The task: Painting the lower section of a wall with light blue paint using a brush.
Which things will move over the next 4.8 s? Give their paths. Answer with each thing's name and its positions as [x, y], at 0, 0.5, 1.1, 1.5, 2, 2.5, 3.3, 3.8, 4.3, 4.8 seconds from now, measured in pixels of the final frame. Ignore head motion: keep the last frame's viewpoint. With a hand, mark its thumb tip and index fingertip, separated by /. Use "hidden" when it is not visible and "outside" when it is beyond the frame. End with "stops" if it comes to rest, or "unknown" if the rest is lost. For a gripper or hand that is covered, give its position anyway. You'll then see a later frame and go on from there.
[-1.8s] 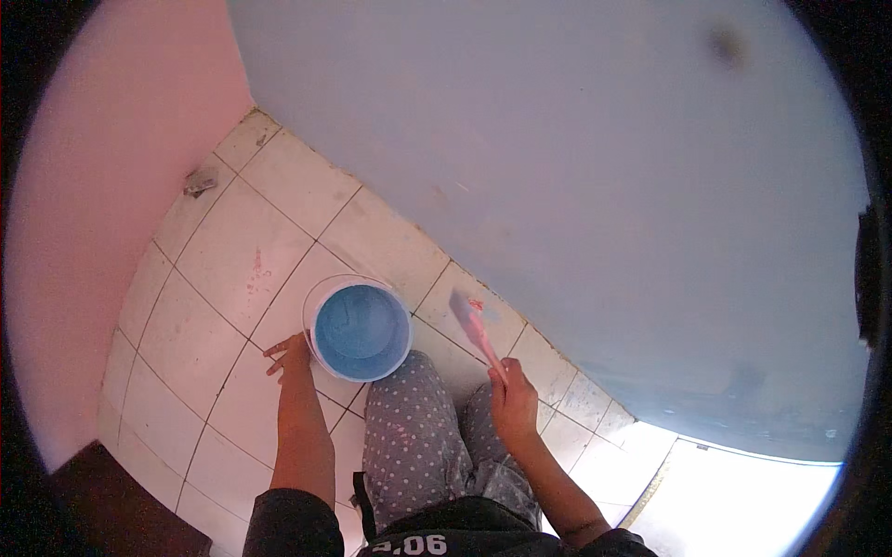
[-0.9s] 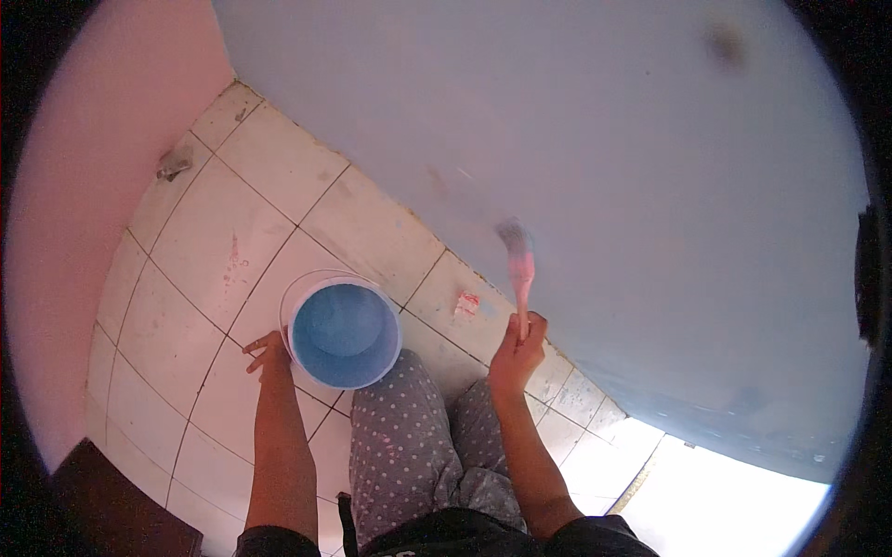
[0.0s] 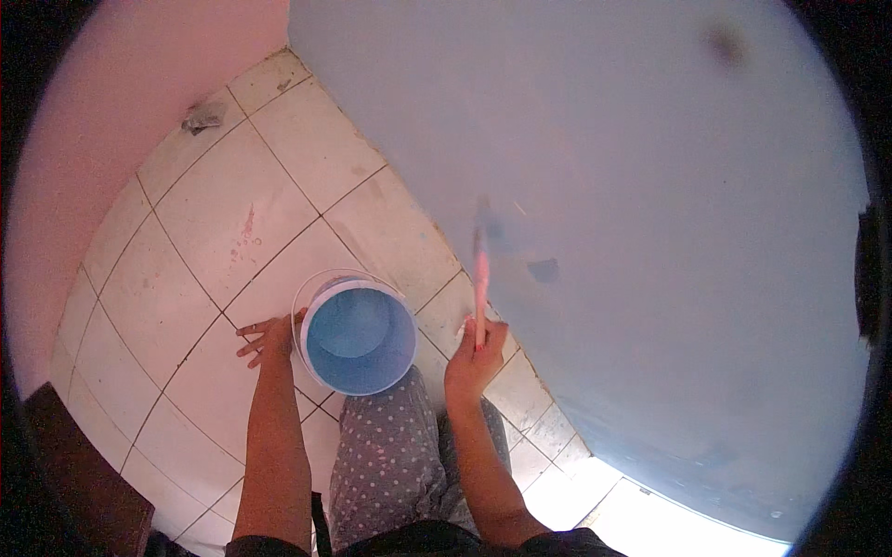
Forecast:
pink paintbrush: [482, 267] [482, 260] [475, 255] [501, 276] [512, 259] [510, 258] [506, 251] [488, 234] [501, 240] [475, 237]
left hand: [268, 311]/[243, 355] [281, 310]/[236, 347] [295, 309]/[240, 329] [298, 310]/[236, 328] [307, 308]/[236, 324] [291, 302]/[236, 326] unknown
right hand: [479, 322]/[483, 325] [466, 309]/[474, 316] [466, 306]/[474, 314] [486, 319]/[494, 320] [496, 310]/[502, 306] [497, 307]/[493, 310] [489, 306]/[471, 316] [463, 282]/[438, 287] [473, 285]/[445, 295] [464, 274]/[441, 289]

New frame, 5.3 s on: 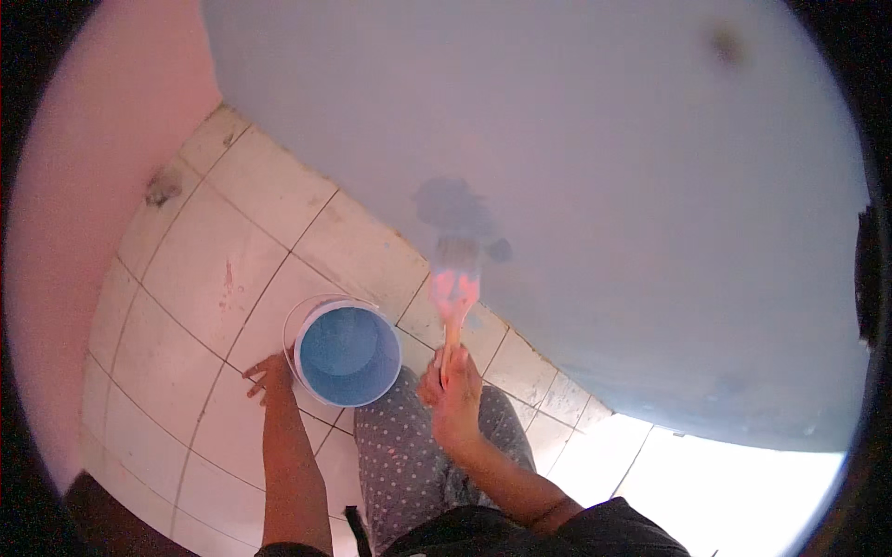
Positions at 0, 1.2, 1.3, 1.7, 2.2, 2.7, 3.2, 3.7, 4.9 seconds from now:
pink paintbrush: [454, 292] [541, 435] [544, 435] [615, 417] [632, 403] [649, 409] [625, 408] [729, 440] [745, 435]
left hand: [271, 348]/[236, 387] [370, 400]/[374, 389] [395, 407]/[401, 397] [468, 419]/[475, 409] [448, 426]/[459, 416] [458, 423]/[467, 413] [456, 421]/[466, 413] [461, 418]/[471, 410] [456, 415]/[461, 406]
right hand: [465, 347]/[442, 366] [532, 458]/[517, 461] [536, 457]/[523, 460] [599, 445]/[587, 443] [622, 421]/[611, 422] [640, 423]/[628, 426] [620, 418]/[608, 421] [710, 454]/[718, 450] [727, 454]/[735, 445]

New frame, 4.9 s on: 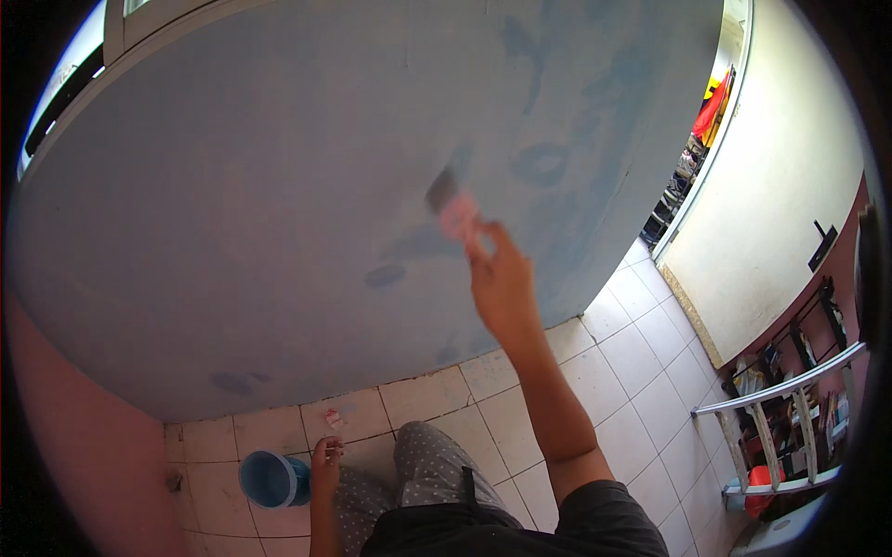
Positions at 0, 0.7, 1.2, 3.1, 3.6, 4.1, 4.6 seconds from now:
pink paintbrush: [457, 214] [459, 191] [476, 168] [399, 285] [382, 315] [396, 246] [431, 194]
right hand: [473, 250]/[478, 230] [470, 236]/[472, 211] [475, 219]/[486, 188] [419, 288]/[419, 270] [397, 307]/[391, 290] [414, 272]/[418, 254] [433, 239]/[439, 220]

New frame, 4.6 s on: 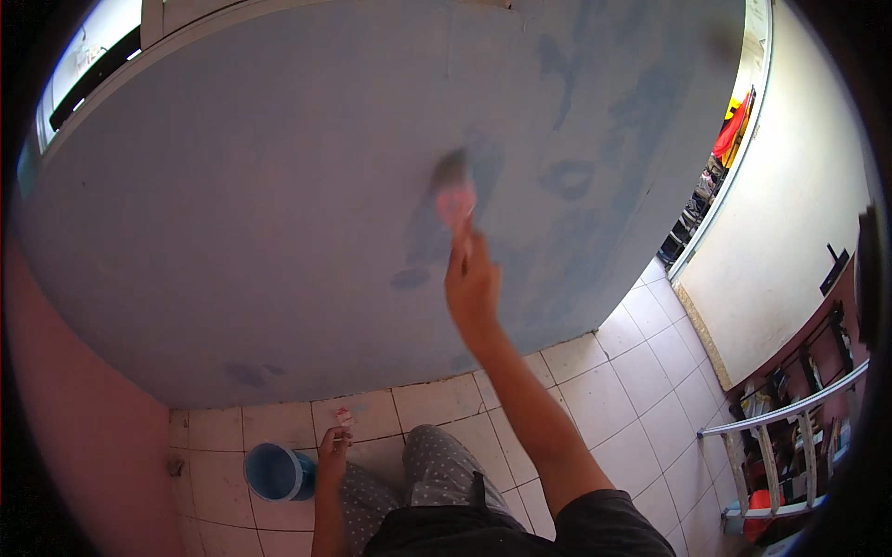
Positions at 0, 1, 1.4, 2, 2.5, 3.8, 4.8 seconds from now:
pink paintbrush: [456, 202] [485, 293] [483, 327] [496, 349] [481, 300] [492, 318] [500, 297]
left hand: [345, 439]/[347, 432] [347, 450]/[349, 442] [356, 436]/[360, 429] [359, 440]/[362, 433] [364, 439]/[367, 431] [363, 441]/[365, 432] [369, 436]/[372, 428]
right hand: [455, 245]/[463, 227] [491, 316]/[480, 334] [491, 335]/[489, 354] [496, 353]/[500, 366] [493, 324]/[502, 331] [506, 332]/[515, 340] [507, 321]/[516, 329]

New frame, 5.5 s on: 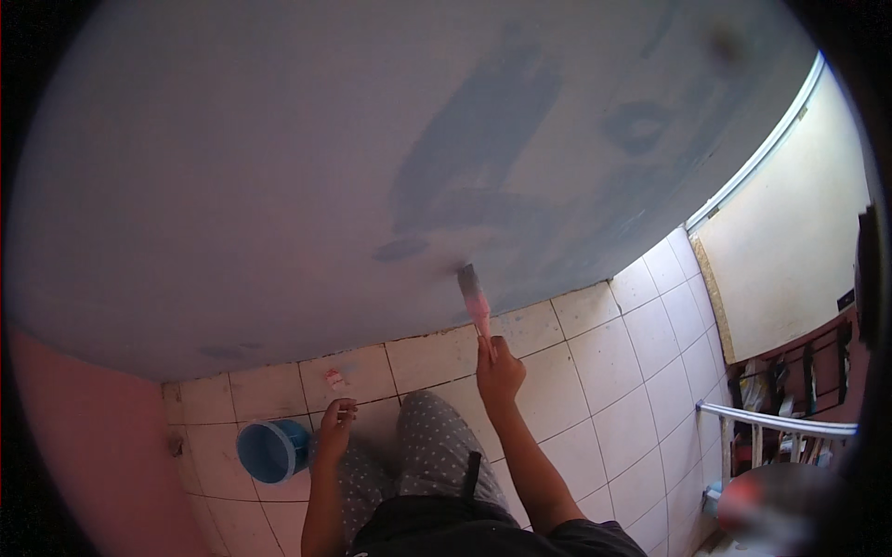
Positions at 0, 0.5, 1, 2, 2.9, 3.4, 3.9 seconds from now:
pink paintbrush: [477, 304] [441, 364] [410, 358] [300, 419] [342, 362] [338, 385] [265, 444]
left hand: [351, 413]/[353, 404] [352, 400]/[352, 391] [333, 400]/[333, 390] [278, 433]/[277, 425] [285, 379]/[286, 369] [290, 416]/[289, 407] [246, 464]/[241, 460]
right hand: [480, 342]/[490, 350] [455, 380]/[466, 386] [433, 368]/[447, 368] [324, 426]/[334, 425] [349, 386]/[348, 389] [352, 407]/[356, 411] [279, 443]/[289, 437]

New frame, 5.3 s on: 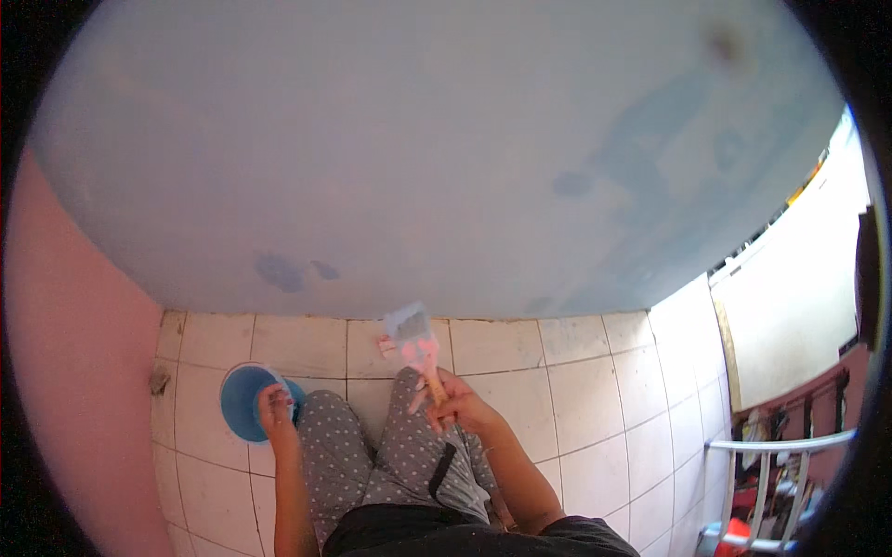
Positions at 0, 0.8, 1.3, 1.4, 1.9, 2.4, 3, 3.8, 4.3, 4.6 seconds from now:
pink paintbrush: [420, 350] [519, 321] [490, 219] [485, 212] [508, 238] [561, 179] [552, 154] [529, 134] [566, 140] [563, 120]
left hand: [278, 395]/[278, 389] [397, 360]/[401, 349] [403, 329]/[405, 315] [403, 330]/[405, 316] [396, 339]/[400, 329] [395, 323]/[398, 312] [406, 334]/[411, 324] [404, 335]/[409, 326] [400, 333]/[404, 325] [395, 310]/[397, 299]
right hand: [436, 411]/[420, 383] [513, 354]/[520, 345] [465, 259]/[473, 246] [462, 251]/[469, 239] [488, 278]/[493, 268] [590, 238]/[594, 217] [594, 198]/[586, 184] [574, 173]/[567, 161] [612, 187]/[609, 171] [615, 171]/[610, 156]

